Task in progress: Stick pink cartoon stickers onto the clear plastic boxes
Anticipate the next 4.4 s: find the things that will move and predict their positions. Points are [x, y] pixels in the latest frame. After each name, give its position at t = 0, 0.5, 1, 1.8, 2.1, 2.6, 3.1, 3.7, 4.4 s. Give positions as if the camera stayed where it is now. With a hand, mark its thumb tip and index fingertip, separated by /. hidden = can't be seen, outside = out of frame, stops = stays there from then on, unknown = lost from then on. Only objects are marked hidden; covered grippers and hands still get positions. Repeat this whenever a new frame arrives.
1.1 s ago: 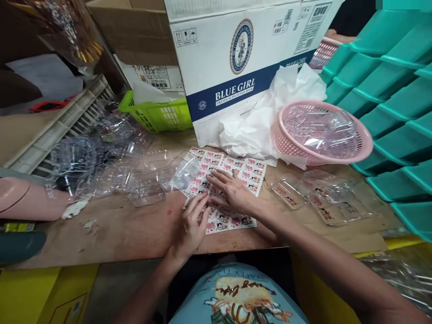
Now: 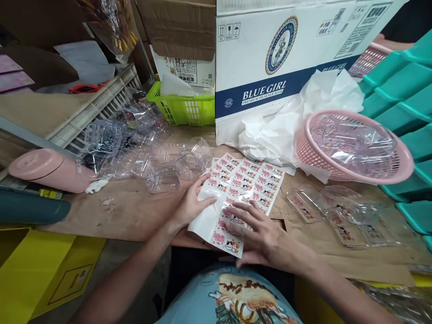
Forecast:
clear plastic box: [194, 159] [194, 159] [194, 159] [194, 159] [193, 155] [191, 157] [231, 168] [243, 189] [243, 193]
partly used pink cartoon sticker sheet: [221, 219] [223, 216] [232, 213] stops
pink cartoon sticker: hidden [230, 184] [240, 179] [256, 146] [210, 125] [204, 126] [245, 128] [254, 195] [249, 193]
left hand: [219, 197]/[211, 174] [221, 187]/[221, 188] [221, 188]/[222, 187] [212, 177]/[204, 153] [191, 168]/[198, 153] [189, 160]/[187, 158] [221, 171]/[227, 168] [244, 193]/[242, 182] [250, 198]/[250, 181]
right hand: [239, 257]/[227, 223] [234, 185]/[230, 179] [243, 171]/[242, 176] [258, 156]/[258, 142] [193, 155]/[209, 118] [192, 157]/[207, 122] [226, 190]/[245, 128] [307, 230]/[264, 196] [289, 215]/[256, 193]

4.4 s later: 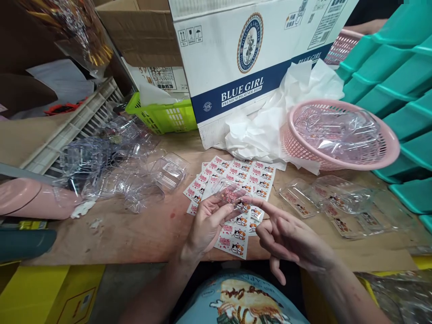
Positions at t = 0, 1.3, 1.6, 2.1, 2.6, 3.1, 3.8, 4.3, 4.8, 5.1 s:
clear plastic box: [231, 200] [290, 198] [339, 197] stops
partly used pink cartoon sticker sheet: [226, 227] [226, 227] [213, 222] [218, 217] [218, 218] [216, 230] [221, 226] [226, 225] [194, 230] [194, 230]
pink cartoon sticker: [236, 199] [276, 202] [330, 201] hidden hidden hidden hidden hidden hidden hidden
pink cartoon sticker: hidden hidden hidden hidden hidden [215, 186] [224, 181] [229, 180] [234, 171] [254, 145]
left hand: [237, 204]/[237, 186] [258, 215]/[260, 202] [227, 222]/[223, 196] [213, 206]/[199, 180] [209, 199]/[202, 182] [213, 192]/[216, 192] [218, 192]/[218, 188] [216, 191]/[217, 190] [221, 199]/[226, 180] [193, 189]/[189, 167]
right hand: [275, 220]/[243, 198] [296, 211]/[309, 174] [310, 193]/[321, 169] [223, 193]/[221, 176] [214, 181]/[213, 178] [211, 190]/[209, 191] [226, 174]/[224, 182] [229, 172]/[227, 180] [238, 179]/[230, 170] [260, 158]/[258, 147]

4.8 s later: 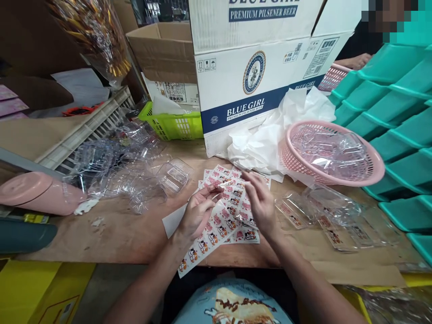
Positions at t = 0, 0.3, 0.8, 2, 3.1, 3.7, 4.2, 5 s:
clear plastic box: [173, 177] [173, 177] [178, 175] [226, 199] [226, 199] [226, 197] [317, 203] [315, 192]
pink cartoon sticker: [235, 177] [254, 155] [180, 139] [233, 203] [230, 202] [232, 199] [316, 211] hidden
left hand: [221, 203]/[227, 185] [197, 192]/[194, 171] [180, 186]/[180, 187] [236, 206]/[236, 200] [230, 201]/[236, 199] [234, 201]/[237, 193] [243, 214]/[239, 193] unknown
right hand: [238, 185]/[232, 176] [259, 167]/[258, 157] [181, 185]/[181, 143] [274, 242]/[243, 204] [260, 230]/[239, 203] [240, 229]/[249, 198] [319, 218]/[342, 185] [207, 205]/[205, 175]

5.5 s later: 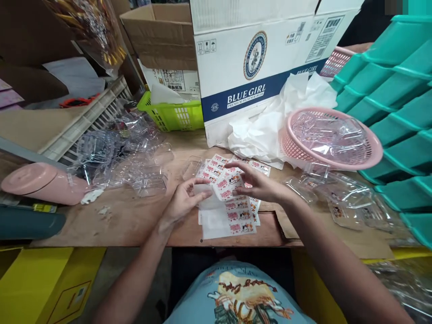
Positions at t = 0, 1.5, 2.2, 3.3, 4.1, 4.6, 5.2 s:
clear plastic box: [192, 170] [192, 170] [192, 166] [226, 183] stops
partly used pink cartoon sticker sheet: [226, 209] [218, 197] stops
pink cartoon sticker: hidden [237, 174] [248, 136] [232, 185] stops
left hand: [213, 192]/[211, 184] [218, 181]/[230, 178] [208, 174]/[204, 152] [233, 190]/[234, 182] [232, 190]/[232, 183] [232, 190]/[232, 183] [224, 179]/[231, 179]
right hand: [233, 188]/[226, 165] [235, 180]/[234, 177] [236, 174]/[250, 139] [273, 204]/[241, 186] [265, 198]/[238, 184] [263, 197]/[238, 185] [247, 204]/[237, 185]

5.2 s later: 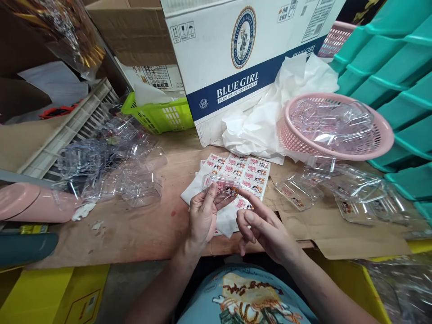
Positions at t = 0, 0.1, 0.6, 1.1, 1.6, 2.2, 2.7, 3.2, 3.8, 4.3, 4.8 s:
clear plastic box: [221, 188] [219, 187] [223, 182] [329, 175] [318, 174] [318, 174] [318, 174] hidden hidden hidden hidden
clear plastic box: [143, 190] [143, 190] [143, 190] [143, 190] [143, 190] [143, 190] [143, 190] [143, 190] [141, 192] [180, 196] [206, 194]
pink cartoon sticker: [226, 190] [224, 189] [229, 185] [325, 181] hidden hidden hidden hidden hidden hidden hidden
pink cartoon sticker: hidden hidden hidden hidden hidden [214, 183] [235, 159] [240, 150] [192, 160] [173, 162] [208, 197]
left hand: [217, 184]/[226, 184] [218, 185]/[226, 184] [220, 183]/[227, 182] [228, 196]/[220, 177] [215, 200]/[215, 193] [211, 190]/[214, 187] [211, 187]/[211, 171] [176, 200]/[167, 176] [151, 203]/[155, 204] [173, 209]/[179, 206] [211, 204]/[211, 193]
right hand: [244, 213]/[233, 189] [239, 215]/[233, 188] [236, 215]/[241, 184] [325, 184]/[330, 159] [217, 179]/[216, 163] [213, 187]/[211, 187] [237, 162]/[239, 169] [246, 157]/[245, 151] [194, 200]/[197, 164] [178, 213]/[178, 159] [249, 230]/[222, 196]

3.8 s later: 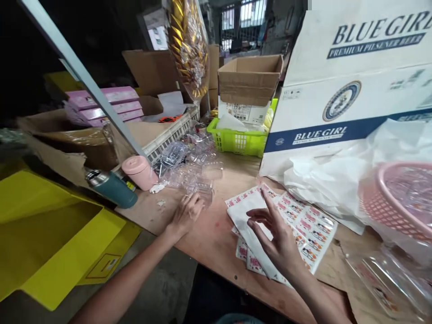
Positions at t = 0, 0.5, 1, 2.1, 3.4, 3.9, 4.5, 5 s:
clear plastic box: [198, 193] [237, 213] [264, 222] [265, 222] hidden hidden hidden hidden
clear plastic box: hidden hidden hidden hidden [205, 181] [229, 208] [214, 193] [217, 196]
partly used pink cartoon sticker sheet: [260, 229] [260, 229] [260, 229] [260, 229] [260, 229] [260, 229] [259, 221] [275, 219]
pink cartoon sticker: [261, 187] [245, 182] [273, 227] [273, 227] hidden hidden hidden hidden
left hand: [206, 207]/[207, 209] [236, 221]/[238, 221] [273, 234]/[273, 224] [266, 218]/[275, 223] [213, 190]/[214, 177] [226, 199]/[231, 197] [226, 204]/[218, 182] [274, 214]/[269, 206]
right hand: [251, 223]/[264, 192] [238, 227]/[248, 181] [323, 283]/[286, 233] [301, 263]/[278, 232] unknown

